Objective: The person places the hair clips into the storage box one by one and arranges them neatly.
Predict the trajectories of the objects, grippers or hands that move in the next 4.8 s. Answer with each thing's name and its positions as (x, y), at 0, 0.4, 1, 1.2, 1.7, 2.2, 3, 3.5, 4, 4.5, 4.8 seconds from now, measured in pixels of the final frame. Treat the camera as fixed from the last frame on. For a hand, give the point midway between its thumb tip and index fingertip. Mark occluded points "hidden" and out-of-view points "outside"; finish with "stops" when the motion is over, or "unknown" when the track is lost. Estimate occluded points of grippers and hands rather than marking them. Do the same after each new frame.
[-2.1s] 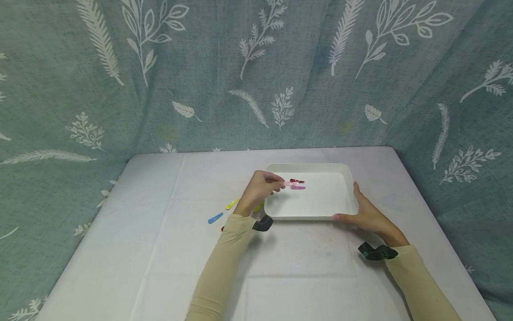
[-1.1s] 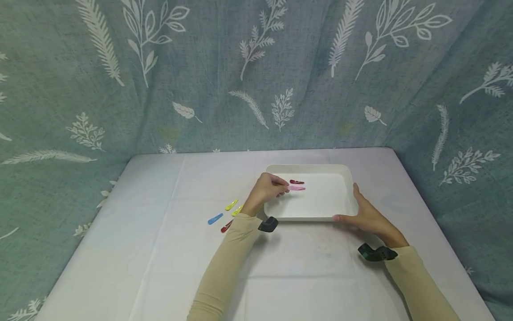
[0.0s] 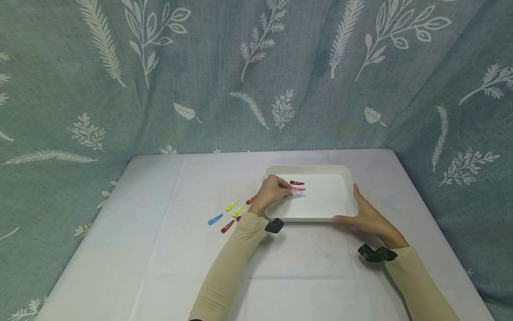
left hand: (282, 191) (282, 193) (282, 194) (282, 194) (283, 194) (282, 193) (261, 178) (244, 178) (239, 182) (238, 188) (239, 192)

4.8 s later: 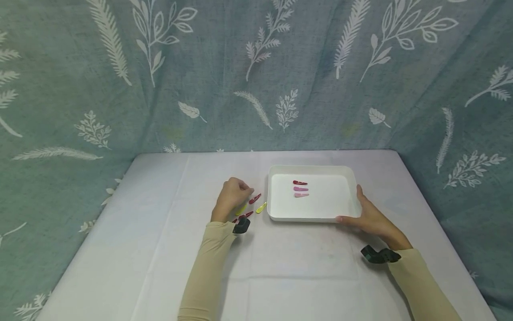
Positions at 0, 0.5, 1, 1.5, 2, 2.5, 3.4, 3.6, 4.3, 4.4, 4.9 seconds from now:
red hair clip: (255, 199) (255, 199) (255, 199) (256, 198) (256, 198) (257, 193) (259, 186) (262, 185) (276, 183) (278, 182) (289, 184)
left hand: (242, 192) (242, 196) (242, 201) (241, 203) (242, 198) (243, 192) (246, 185) (247, 183) (260, 181) (262, 180) (274, 183)

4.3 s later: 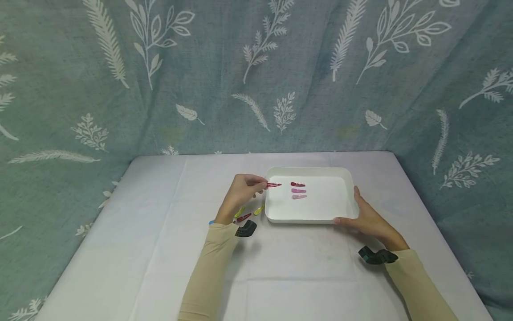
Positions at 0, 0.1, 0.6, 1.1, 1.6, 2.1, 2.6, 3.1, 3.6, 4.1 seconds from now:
red hair clip: (273, 185) (276, 184) (287, 185) (294, 188) (297, 193) (299, 199) stops
left hand: (258, 183) (260, 182) (271, 184) (278, 188) (281, 193) (283, 198) stops

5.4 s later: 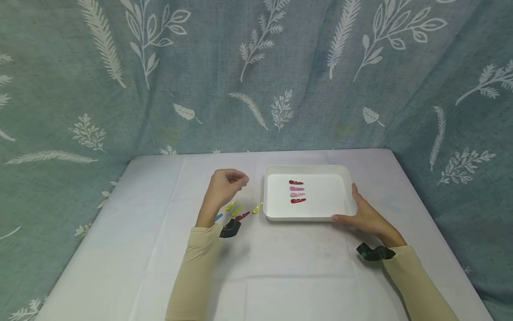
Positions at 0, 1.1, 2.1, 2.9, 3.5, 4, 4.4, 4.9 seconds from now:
yellow hair clip: (231, 205) (231, 205) (232, 204) (233, 202) (236, 195) (243, 189) (251, 186) (264, 183)
left hand: (238, 179) (218, 198) (218, 208) (219, 201) (222, 194) (228, 189) (237, 185) (248, 183)

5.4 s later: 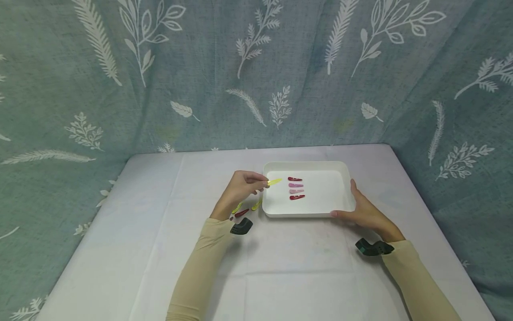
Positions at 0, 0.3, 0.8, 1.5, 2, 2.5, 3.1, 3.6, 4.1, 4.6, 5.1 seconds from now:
yellow hair clip: (274, 182) (281, 183) (289, 186) (295, 193) (297, 197) (297, 201) stops
left hand: (258, 181) (264, 183) (272, 187) (279, 193) (281, 196) (281, 199) stops

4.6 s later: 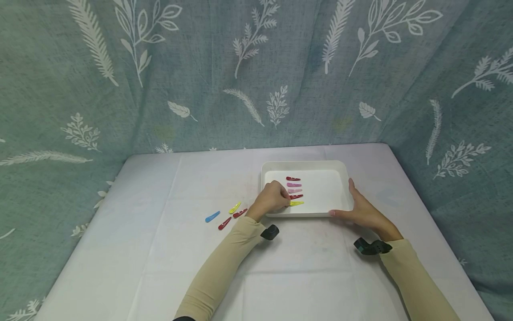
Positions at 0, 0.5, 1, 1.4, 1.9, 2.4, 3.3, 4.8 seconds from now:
left hand: (279, 203) (280, 200) (271, 191) (248, 183) (205, 182) (191, 197) (195, 215) (196, 220)

